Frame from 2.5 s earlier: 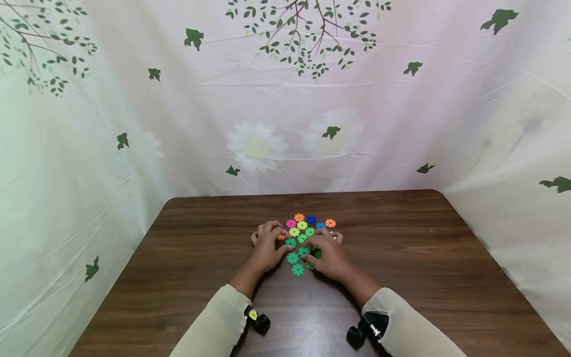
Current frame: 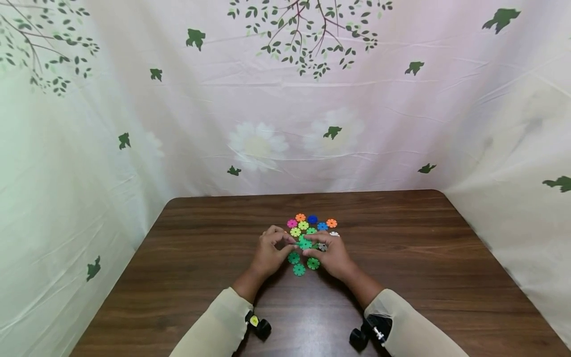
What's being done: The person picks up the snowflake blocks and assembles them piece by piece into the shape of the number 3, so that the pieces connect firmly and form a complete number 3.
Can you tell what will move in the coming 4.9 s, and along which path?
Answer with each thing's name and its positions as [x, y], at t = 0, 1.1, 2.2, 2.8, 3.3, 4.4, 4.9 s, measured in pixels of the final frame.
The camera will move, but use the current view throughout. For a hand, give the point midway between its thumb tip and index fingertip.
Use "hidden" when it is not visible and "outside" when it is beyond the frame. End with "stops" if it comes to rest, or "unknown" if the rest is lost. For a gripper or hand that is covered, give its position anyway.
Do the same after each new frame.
dark green snowflake block: [296, 245] [289, 237] [290, 235] [290, 236] [290, 236] [292, 240] [290, 244]
dark green snowflake block: [299, 270] [300, 267] [300, 268] [301, 259] [307, 239] stops
left hand: [300, 246] [293, 237] [292, 236] [294, 236] [296, 236] [303, 242] [305, 247]
right hand: [307, 247] [302, 271] [304, 272] [303, 267] [311, 247] stops

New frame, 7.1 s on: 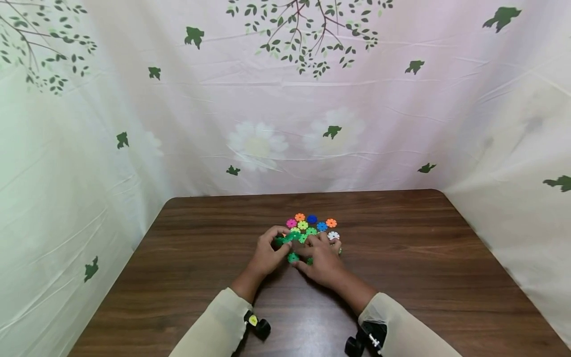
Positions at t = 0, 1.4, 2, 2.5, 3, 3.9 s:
dark green snowflake block: [294, 258] [302, 244] [305, 238] stops
right hand: [295, 258] [304, 247] [308, 241] stops

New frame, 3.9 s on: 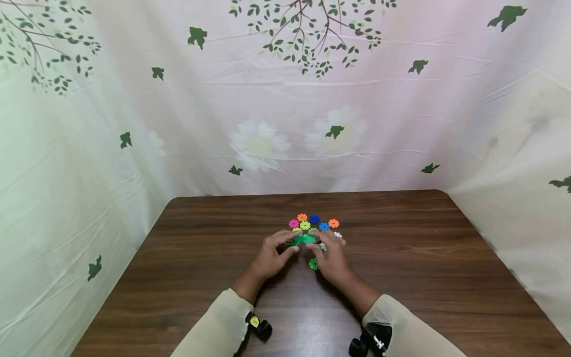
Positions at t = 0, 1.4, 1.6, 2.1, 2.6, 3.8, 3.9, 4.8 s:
dark green snowflake block: [309, 239] [299, 234] [298, 233] [298, 236] [298, 237] [302, 244] stops
light green snowflake block: [314, 264] [314, 264] [314, 264] [314, 264] [314, 261] [314, 246] stops
right hand: [312, 242] [315, 258] [312, 264] [314, 269] [314, 267] [321, 252] stops

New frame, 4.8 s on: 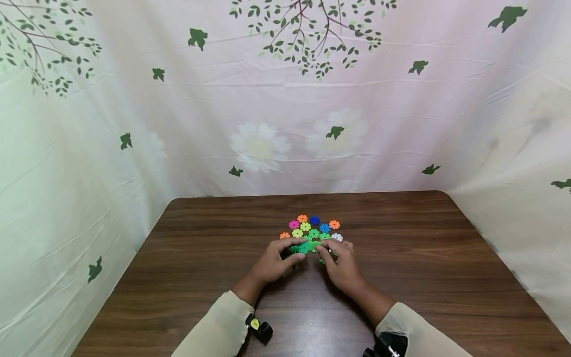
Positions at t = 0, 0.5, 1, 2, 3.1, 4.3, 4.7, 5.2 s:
light green snowflake block: [313, 245] [313, 245] [312, 247] [297, 236] [298, 232] [305, 239] stops
light green snowflake block: hidden hidden hidden hidden [325, 255] [319, 240] stops
left hand: [310, 250] [311, 251] [312, 254] [302, 241] [302, 234] [310, 241] stops
right hand: [321, 252] [320, 253] [319, 257] [320, 253] [328, 262] [322, 241] stops

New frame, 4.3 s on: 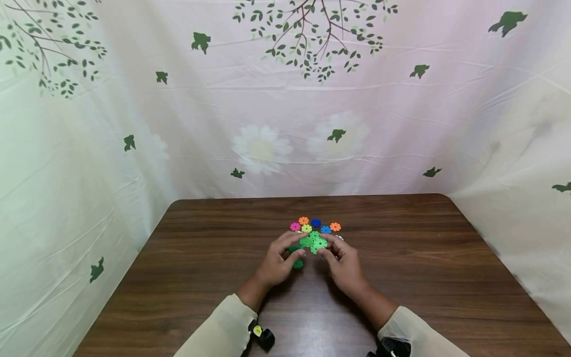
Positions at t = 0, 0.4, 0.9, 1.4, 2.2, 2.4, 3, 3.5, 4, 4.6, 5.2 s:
light green snowflake block: [306, 242] [307, 243] [307, 245] [309, 247] [303, 239] [301, 238] [298, 236] [297, 236] [292, 238] [294, 240] [297, 242]
light green snowflake block: [319, 243] [320, 243] [320, 244] [321, 247] [313, 236] [311, 235] [307, 233] [306, 234] [300, 235] [303, 238] [307, 240]
light green snowflake block: hidden hidden hidden hidden hidden [338, 253] [338, 253] [339, 253] [340, 253] [334, 242] [324, 239]
right hand: [323, 245] [323, 244] [323, 246] [322, 248] [331, 240] [335, 241] [342, 252] [344, 255] [345, 257] [338, 252] [332, 249]

